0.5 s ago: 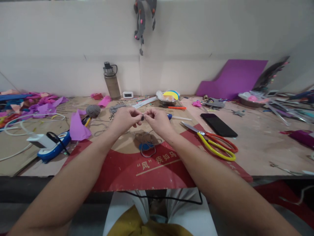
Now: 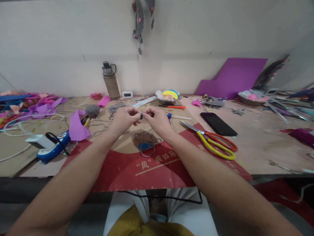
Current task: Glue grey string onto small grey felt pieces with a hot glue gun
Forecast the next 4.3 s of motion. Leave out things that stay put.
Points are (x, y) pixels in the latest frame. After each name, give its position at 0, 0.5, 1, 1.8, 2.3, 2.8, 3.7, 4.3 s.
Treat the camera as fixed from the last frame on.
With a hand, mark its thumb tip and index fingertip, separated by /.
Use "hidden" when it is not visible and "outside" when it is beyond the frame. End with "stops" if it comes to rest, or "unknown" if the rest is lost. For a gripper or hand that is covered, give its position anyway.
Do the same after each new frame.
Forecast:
small grey felt piece: (141, 116) (142, 119) (135, 110) (123, 101) (117, 97) (122, 101) (125, 105) (126, 106)
blue hot glue gun: (169, 116) (169, 116) (169, 116) (169, 116) (160, 116) (159, 111) (139, 104) (140, 105)
grey string: (147, 138) (147, 139) (145, 139) (138, 137) (144, 138) stops
left hand: (142, 115)/(141, 117) (143, 118)/(143, 119) (134, 109)/(134, 111) (122, 100)/(121, 100) (115, 96)/(116, 96) (120, 100)/(120, 102) (124, 104)/(123, 108) (126, 105)/(125, 108)
right hand: (144, 114)/(144, 117) (144, 116)/(146, 119) (141, 118)/(139, 121) (132, 131)/(132, 136) (160, 118)/(165, 120) (160, 116)/(161, 116) (146, 116)/(142, 111) (145, 116)/(142, 110)

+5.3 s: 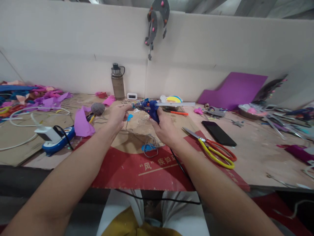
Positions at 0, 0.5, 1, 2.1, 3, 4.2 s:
small grey felt piece: (132, 106) (131, 106) (140, 107) (147, 111) (151, 113) (148, 116)
blue hot glue gun: (151, 107) (157, 114) (161, 119) (173, 120) stops
left hand: (132, 105)/(132, 108) (130, 104)/(128, 106) (137, 107)/(138, 107) (146, 112)/(144, 112) (150, 115)/(150, 113) (146, 116)/(146, 117)

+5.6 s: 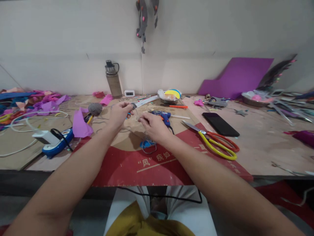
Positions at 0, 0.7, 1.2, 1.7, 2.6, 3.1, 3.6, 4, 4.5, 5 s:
small grey felt piece: (134, 106) (88, 94) (98, 90) (116, 93) (129, 99) (129, 100) (129, 99) (129, 100) (127, 100) (135, 103)
blue hot glue gun: (164, 117) (162, 117) (161, 117) (157, 111) (150, 99) (149, 100) (150, 101) (150, 101) (160, 98) (158, 115)
left hand: (134, 106)/(133, 107) (90, 94)/(88, 94) (99, 90)/(100, 91) (116, 92)/(115, 93) (127, 99)/(126, 101) (130, 100)/(129, 102) (129, 99)/(128, 101) (129, 100)/(128, 102) (128, 100)/(125, 102) (134, 105)/(132, 105)
right hand: (141, 119)/(140, 124) (142, 121)/(137, 122) (159, 110)/(160, 119) unknown

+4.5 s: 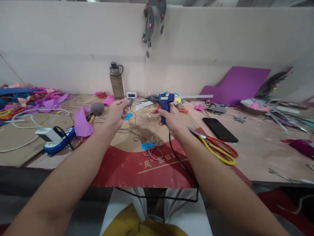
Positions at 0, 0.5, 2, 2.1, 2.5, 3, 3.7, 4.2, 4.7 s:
small grey felt piece: (131, 101) (138, 105) (147, 110) (147, 110) (149, 112) (148, 116) (147, 116) (148, 117) (146, 115)
blue hot glue gun: (163, 101) (161, 118) (174, 118) stops
left hand: (132, 102)/(129, 103) (138, 106)/(135, 106) (148, 111)/(145, 111) (148, 111)/(145, 111) (148, 113)/(149, 111) (148, 117)/(146, 117) (147, 117)/(145, 117) (147, 118)/(148, 117) (144, 116)/(144, 117)
right hand: (158, 110)/(160, 107) (163, 112)/(167, 113) (150, 109)/(152, 112) (150, 110)/(151, 109) (152, 111)/(151, 113) (150, 116)/(150, 117) (149, 116)/(148, 116) (151, 117)/(152, 120) (149, 115)/(150, 116)

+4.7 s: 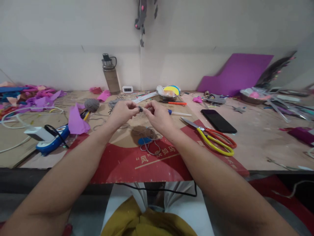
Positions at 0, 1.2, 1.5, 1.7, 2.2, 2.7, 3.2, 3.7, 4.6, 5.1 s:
small grey felt piece: (141, 109) (97, 86) (81, 84) (103, 85) (127, 96) (126, 96) (128, 98) (128, 98) (127, 98) (135, 100)
blue hot glue gun: (170, 112) hidden hidden (160, 114) (161, 110) (151, 92) (147, 96) (147, 97) (154, 107) (156, 111)
left hand: (139, 110)/(139, 112) (98, 86)/(97, 86) (84, 85)/(82, 85) (102, 85)/(103, 86) (126, 96)/(127, 97) (124, 97)/(125, 97) (126, 98)/(127, 98) (128, 97)/(127, 99) (126, 97)/(126, 98) (133, 102)/(133, 101)
right hand: (144, 110)/(145, 110) (151, 99)/(150, 107) (145, 116)/(143, 125) (157, 109)/(161, 117) (164, 115)/(163, 112) (150, 104)/(149, 98) (149, 108)/(146, 99) (149, 108)/(147, 98) unknown

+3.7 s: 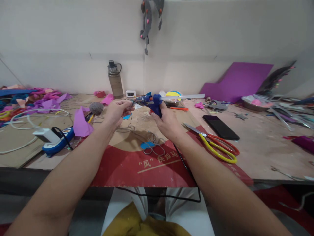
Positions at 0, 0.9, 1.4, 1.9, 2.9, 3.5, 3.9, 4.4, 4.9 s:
small grey felt piece: (133, 103) (132, 102) (139, 104) (144, 107) (146, 110) (144, 108) (145, 109) (149, 112) (147, 118)
blue hot glue gun: (152, 102) (158, 112) (160, 116) (174, 118) stops
left hand: (132, 102)/(131, 103) (131, 101)/(130, 103) (138, 106)/(137, 106) (142, 108)/(142, 108) (145, 112)/(144, 113) (143, 108)/(143, 110) (145, 109)/(144, 111) (146, 110)/(146, 110) (146, 118)/(146, 118)

